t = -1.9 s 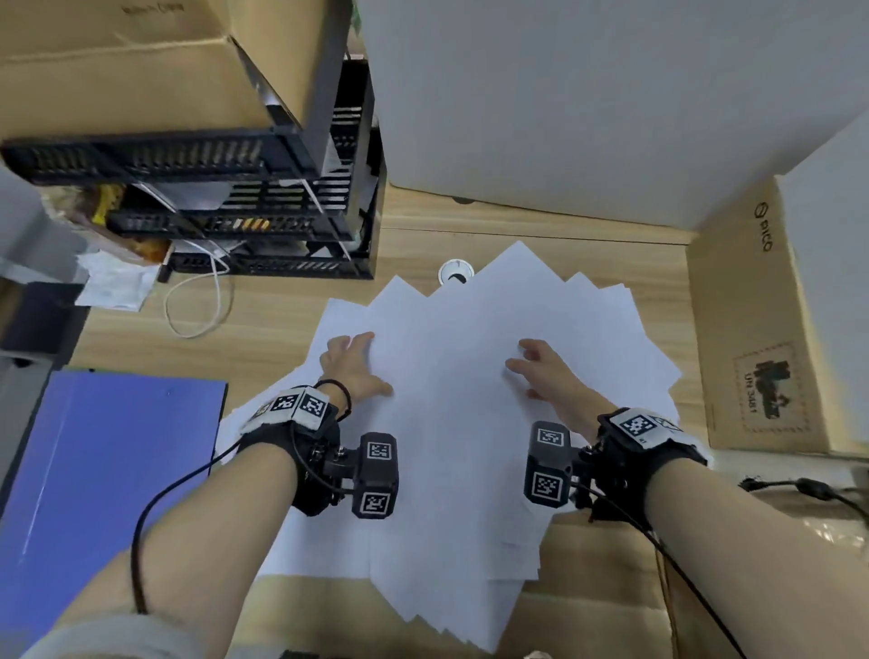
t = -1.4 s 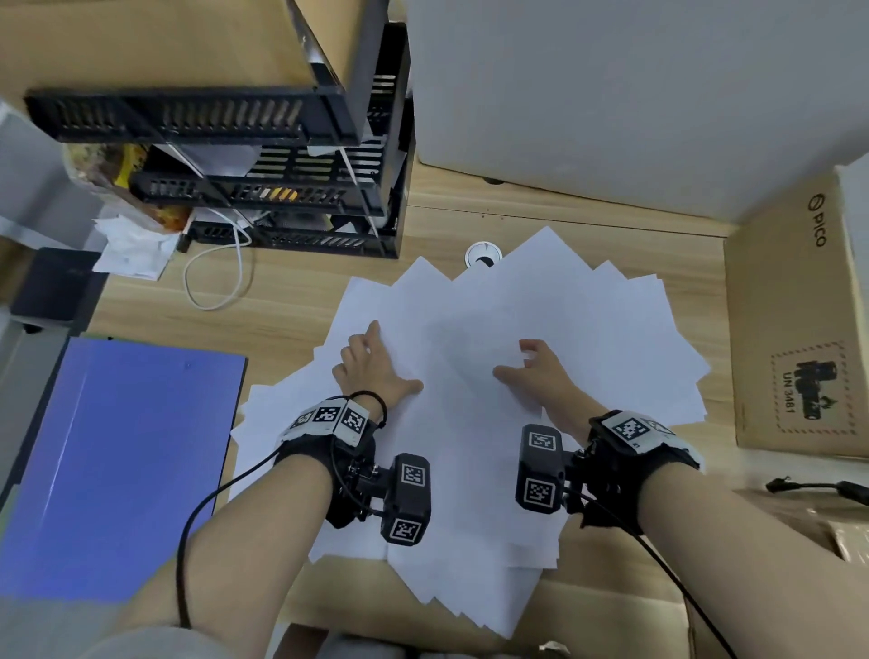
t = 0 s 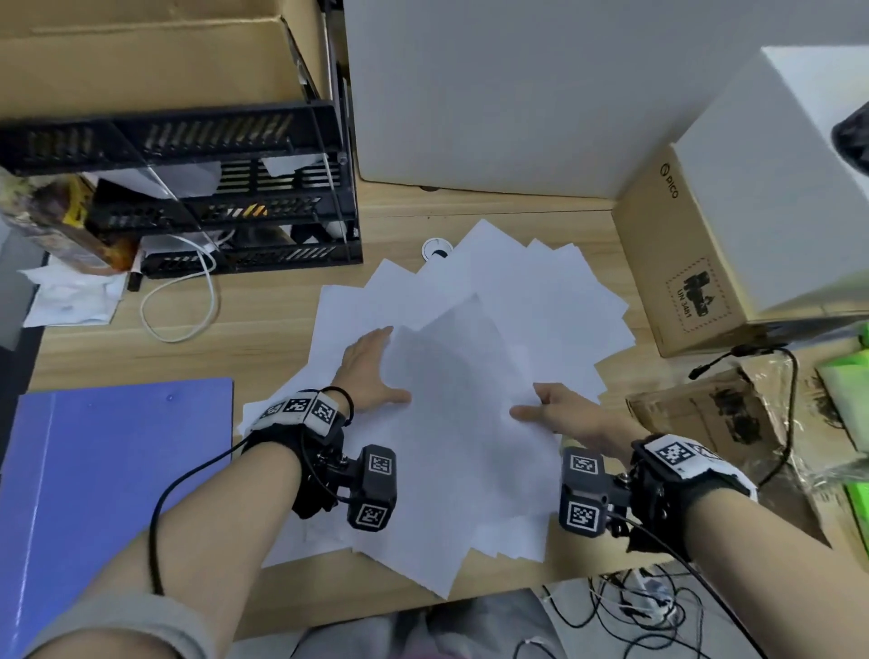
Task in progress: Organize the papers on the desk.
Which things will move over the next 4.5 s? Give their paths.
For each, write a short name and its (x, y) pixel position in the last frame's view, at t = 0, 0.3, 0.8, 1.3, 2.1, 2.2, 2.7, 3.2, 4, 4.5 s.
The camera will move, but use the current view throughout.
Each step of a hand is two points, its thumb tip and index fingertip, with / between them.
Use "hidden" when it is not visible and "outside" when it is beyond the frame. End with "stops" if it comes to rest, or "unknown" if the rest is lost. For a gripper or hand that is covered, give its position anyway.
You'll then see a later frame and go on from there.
stack of white paper sheets: (459, 435) (455, 441) (383, 381) (398, 429) (377, 404) (388, 408) (458, 412) (471, 405) (497, 385) (518, 341)
left hand: (412, 394)/(390, 328) (421, 378)/(417, 358) (312, 332)/(310, 325) (326, 389)/(326, 364) (324, 361)/(325, 359) (340, 380)/(330, 359) (323, 403)/(304, 374) (382, 397)/(340, 349) (404, 363)/(391, 340) (440, 342)/(419, 309)
right hand: (512, 410)/(505, 412) (520, 369)/(515, 367) (477, 339)/(450, 353) (473, 367)/(461, 369) (421, 395)/(421, 396) (432, 383)/(428, 383) (492, 391)/(493, 395) (515, 387)/(511, 386) (536, 365)/(529, 371) (564, 326)/(559, 315)

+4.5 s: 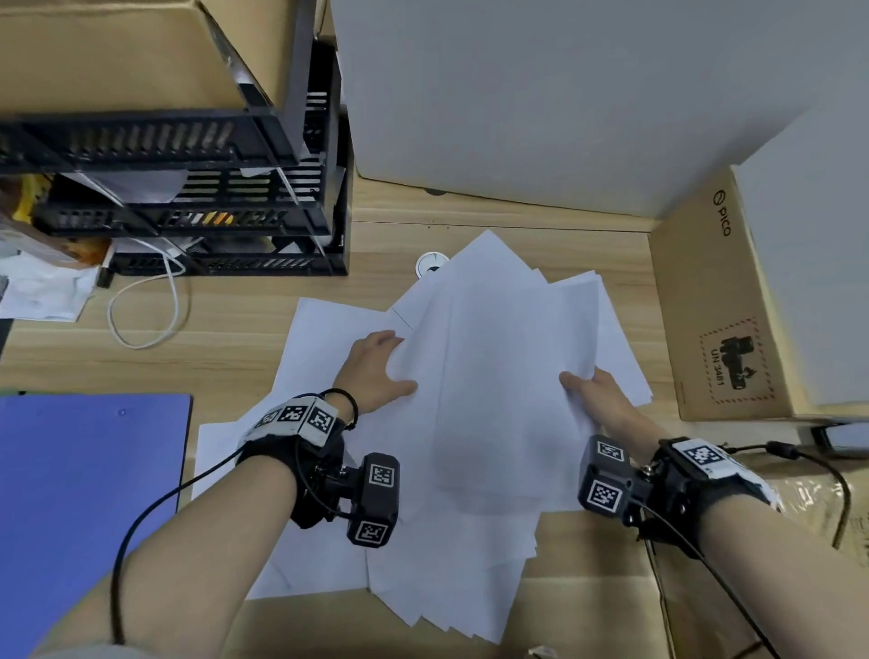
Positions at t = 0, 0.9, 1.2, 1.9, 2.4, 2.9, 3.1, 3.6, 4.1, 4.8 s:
stack of white paper sheets: (505, 391) (512, 390) (517, 389) (517, 389) (516, 386) (505, 383) (499, 382) (399, 402) (350, 375) (373, 450)
left hand: (417, 381)/(401, 337) (448, 357)/(397, 331) (465, 366)/(408, 322) (463, 354)/(412, 308) (470, 350)/(461, 343) (424, 346)/(417, 334) (415, 332)/(410, 322) (324, 236)/(322, 207) (178, 300)/(187, 290) (280, 429)/(284, 381)
right hand: (563, 378)/(561, 362) (565, 372)/(554, 371) (566, 373)/(556, 372) (565, 371)/(555, 369) (564, 373)/(555, 369) (581, 392)/(575, 388) (580, 407)/(576, 404) (514, 428)/(514, 417) (505, 424)/(501, 414) (459, 420)/(449, 419)

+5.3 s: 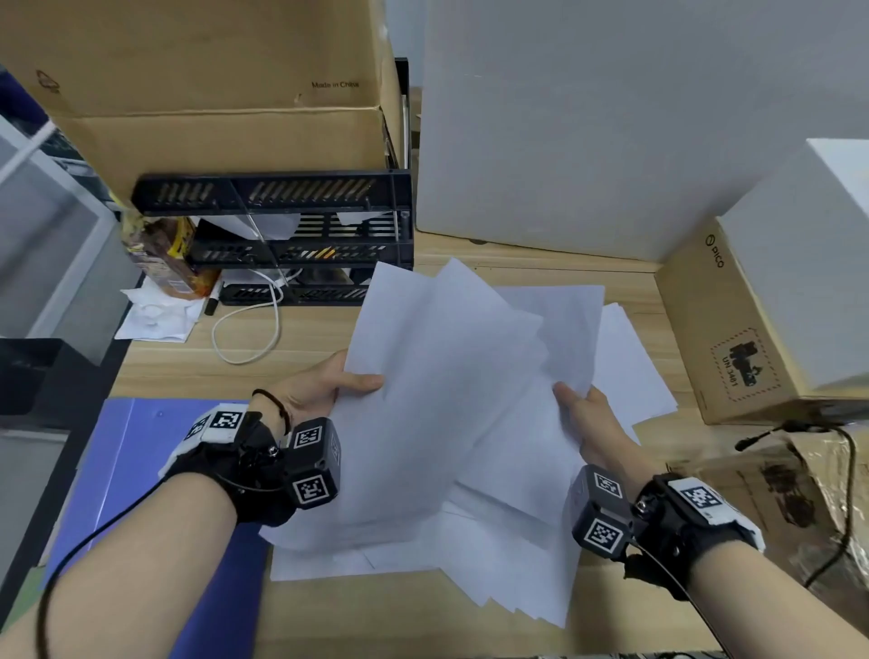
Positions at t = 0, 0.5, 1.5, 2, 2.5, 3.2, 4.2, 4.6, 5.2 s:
stack of white paper sheets: (455, 401) (451, 394) (460, 334) (448, 307) (439, 404) (427, 410) (439, 371) (438, 356) (439, 386)
left hand: (389, 388)/(405, 366) (383, 357)/(385, 342) (397, 333)/(403, 315) (386, 308)/(384, 295) (343, 315)/(346, 290) (346, 393)/(345, 359) (360, 386)/(361, 356) (365, 363)/(357, 337) (357, 380)/(363, 358)
right hand: (555, 386)/(547, 380) (516, 382)/(500, 373) (518, 378)/(499, 361) (511, 344)/(500, 327) (537, 412)/(521, 416) (514, 405)/(505, 404) (511, 389)/(509, 377) (518, 369)/(521, 347) (526, 398)/(517, 377)

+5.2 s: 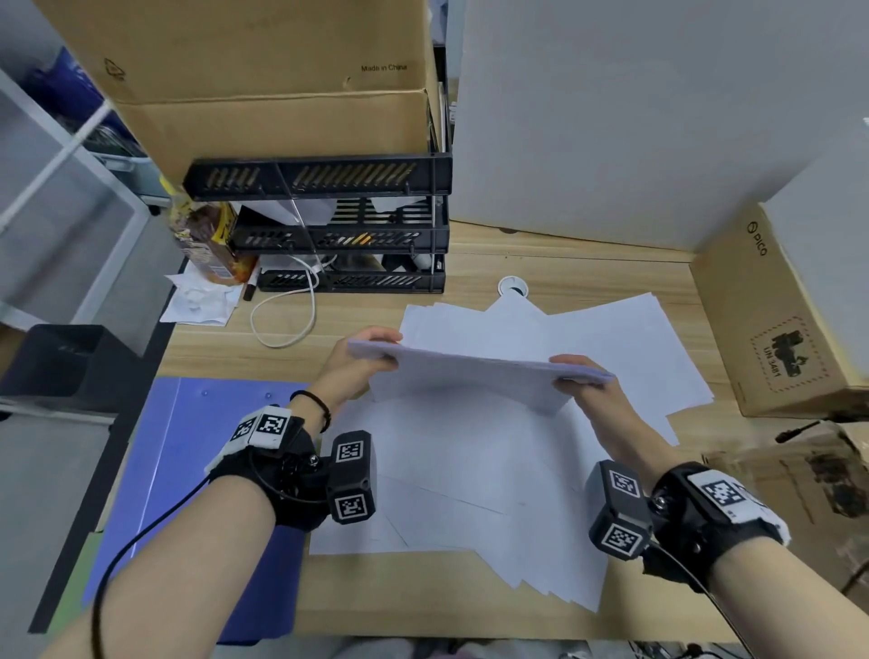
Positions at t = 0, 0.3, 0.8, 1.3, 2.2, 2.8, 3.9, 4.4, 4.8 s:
stack of white paper sheets: (475, 370) (477, 366) (509, 317) (482, 410) (520, 378) (520, 380) (508, 395) (499, 398) (517, 399)
left hand: (395, 362)/(401, 341) (391, 369)/(390, 360) (461, 356)/(462, 356) (427, 416)/(434, 405) (479, 381)/(485, 369) (480, 382)/(484, 375) (458, 405)/(455, 389) (461, 397)/(455, 380) (462, 421)/(475, 405)
right hand: (562, 384)/(552, 362) (556, 384)/(546, 387) (572, 376)/(559, 409) (584, 462)/(575, 457) (633, 333)/(614, 297) (634, 319)/(631, 318) (670, 321)/(728, 326) (734, 276)/(718, 262) (593, 423)/(583, 406)

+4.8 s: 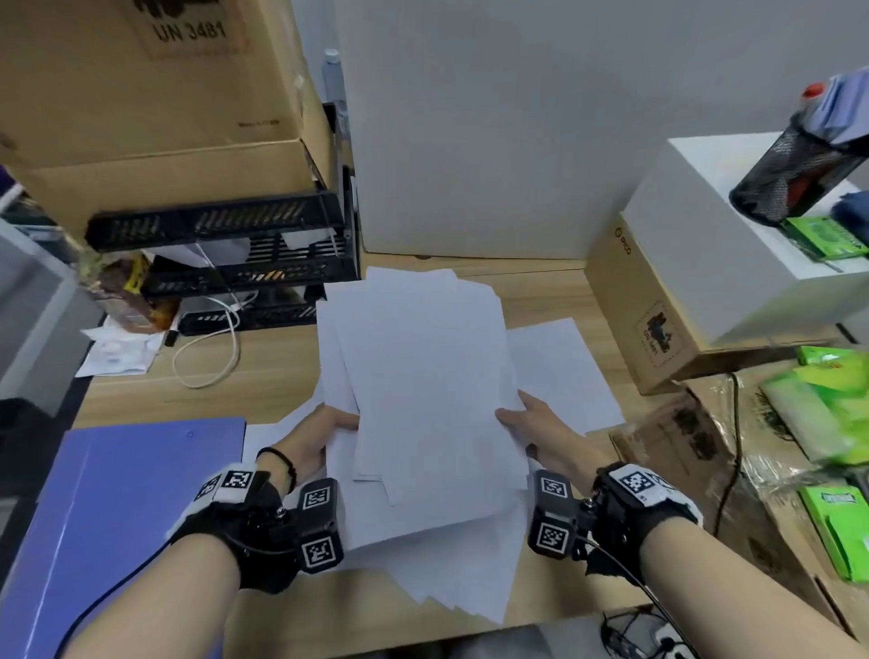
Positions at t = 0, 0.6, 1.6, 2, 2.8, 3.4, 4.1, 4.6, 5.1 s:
stack of white paper sheets: (424, 401) (432, 280) (431, 370) (418, 371) (398, 451) (409, 380) (406, 380) (407, 391) (436, 328)
left hand: (370, 426)/(384, 411) (384, 349)/(382, 315) (367, 357)/(381, 339) (352, 379)/(366, 356) (329, 368)/(328, 351) (333, 373)/(319, 343) (330, 385)/(328, 358) (323, 413)/(332, 402) (325, 350)/(314, 354)
right hand: (495, 413)/(487, 400) (496, 338)/(490, 320) (505, 362)/(486, 347) (489, 374)/(471, 356) (476, 443)/(470, 437) (509, 362)/(500, 343) (483, 400)/(481, 375) (476, 414)/(471, 401) (498, 366)/(490, 366)

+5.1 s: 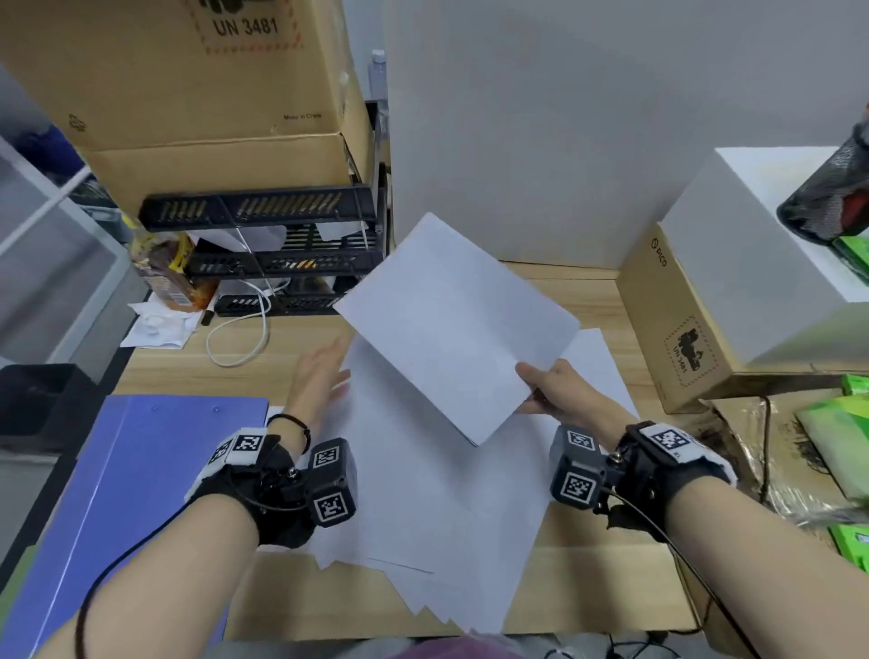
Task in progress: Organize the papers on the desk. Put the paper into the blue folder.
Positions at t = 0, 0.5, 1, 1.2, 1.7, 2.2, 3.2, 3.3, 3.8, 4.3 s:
stack of white paper sheets: (458, 326) (414, 375) (333, 473) (278, 489) (219, 476) (258, 458) (426, 358) (384, 357) (189, 362) (296, 418)
blue folder: (143, 503) (143, 503) (143, 503) (143, 503) (118, 507) (147, 519) (393, 502) (376, 506) (262, 519) (249, 518)
left hand: (347, 339)/(337, 342) (386, 390)/(381, 382) (294, 465)/(293, 450) (209, 481)/(215, 481) (103, 516)/(65, 510) (116, 488)/(122, 484) (344, 432)/(331, 418) (317, 440)/(322, 429) (114, 446)/(161, 436) (63, 503)/(68, 466)
right hand: (517, 369)/(509, 368) (509, 386)/(492, 397) (372, 448)/(367, 465) (307, 471)/(307, 479) (248, 473)/(249, 486) (290, 447)/(295, 450) (462, 370)/(454, 362) (422, 363)/(414, 354) (223, 379)/(215, 376) (317, 415)/(323, 418)

